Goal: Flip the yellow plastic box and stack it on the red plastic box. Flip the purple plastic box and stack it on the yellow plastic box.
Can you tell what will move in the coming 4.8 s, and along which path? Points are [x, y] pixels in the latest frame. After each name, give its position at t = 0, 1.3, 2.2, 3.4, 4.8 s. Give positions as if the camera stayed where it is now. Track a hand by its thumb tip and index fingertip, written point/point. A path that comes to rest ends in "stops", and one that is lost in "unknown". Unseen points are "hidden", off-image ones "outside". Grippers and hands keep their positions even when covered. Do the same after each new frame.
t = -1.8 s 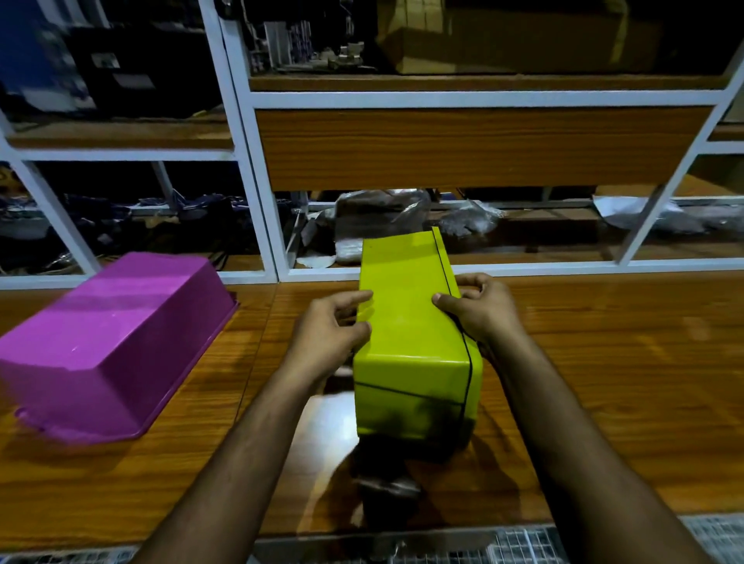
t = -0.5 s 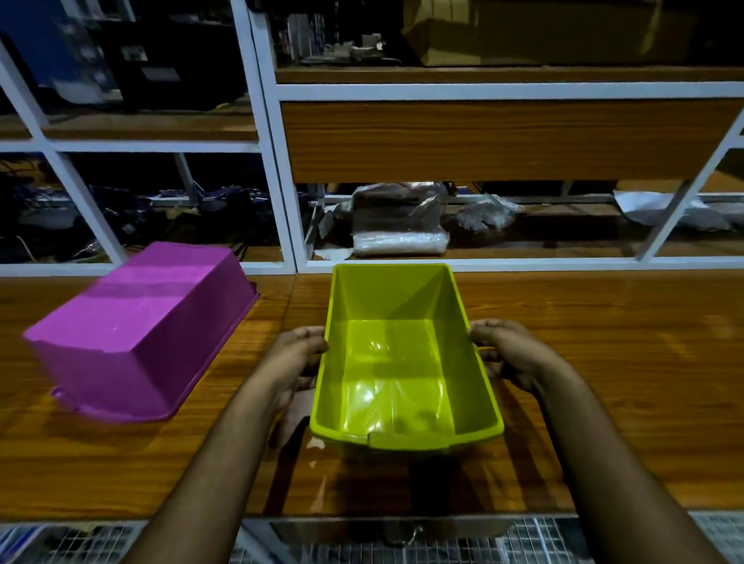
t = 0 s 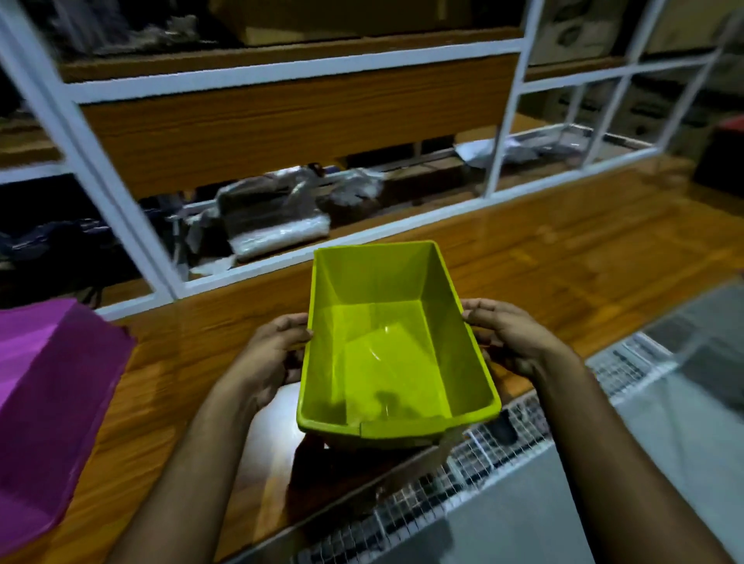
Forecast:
yellow plastic box: [393, 344] outside outside outside outside
left hand: [311, 335]/[321, 320] outside outside outside outside
right hand: [460, 316]/[447, 309] outside outside outside outside

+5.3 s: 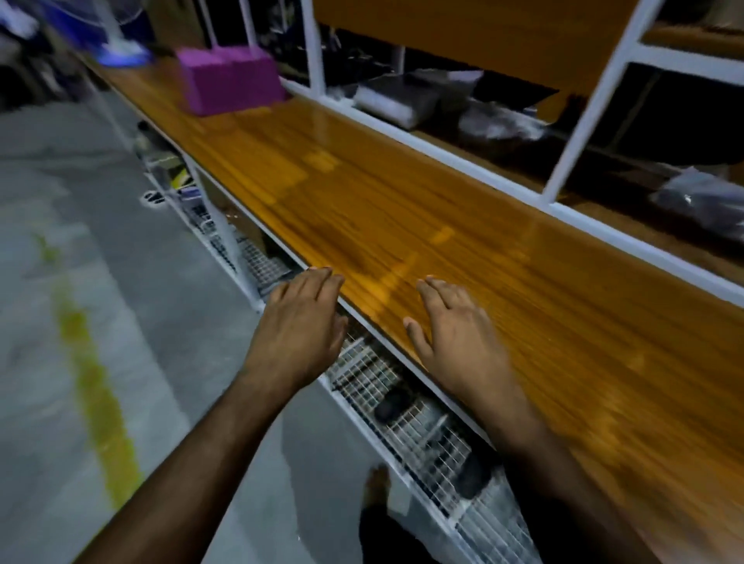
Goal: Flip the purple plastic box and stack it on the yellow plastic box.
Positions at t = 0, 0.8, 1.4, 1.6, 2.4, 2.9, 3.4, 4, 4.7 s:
purple plastic box: [230, 79] [230, 79] [230, 79] [230, 79] [239, 101] [234, 77] [243, 83] [243, 93] [239, 102]
left hand: [346, 317]/[339, 273] [168, 130]/[162, 110] [170, 75]/[169, 58] [177, 60]/[178, 45] [204, 60]/[214, 53] [192, 29]/[211, 55] [199, 52]/[206, 42] [193, 42]/[197, 47] [196, 58]/[199, 57]
right hand: [407, 315]/[421, 276] [201, 133]/[213, 119] [188, 76]/[202, 66] [191, 69]/[205, 61] [217, 67]/[232, 64] [189, 21]/[207, 28] [209, 42]/[222, 45] [226, 58]/[241, 62] [223, 82]/[217, 75]

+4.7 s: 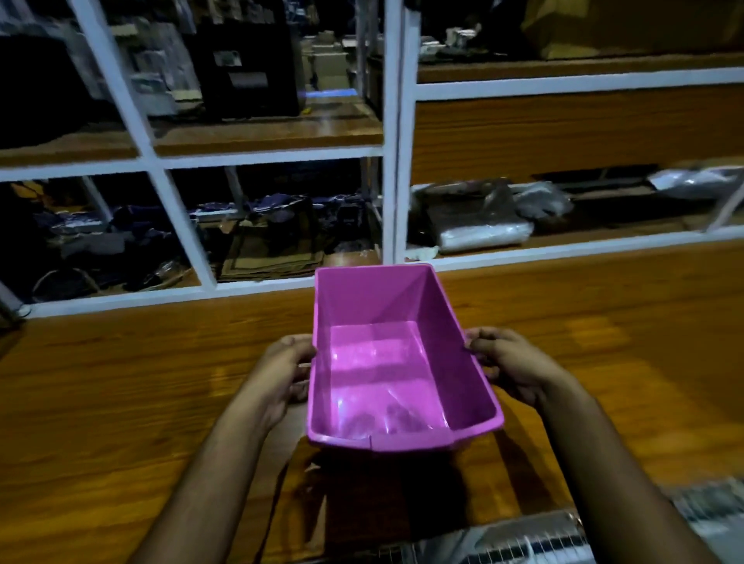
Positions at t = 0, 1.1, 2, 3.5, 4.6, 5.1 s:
purple plastic box: [392, 358] outside outside outside outside outside
left hand: [317, 351]/[330, 344] outside outside outside outside outside
right hand: [462, 348]/[454, 345] outside outside outside outside outside

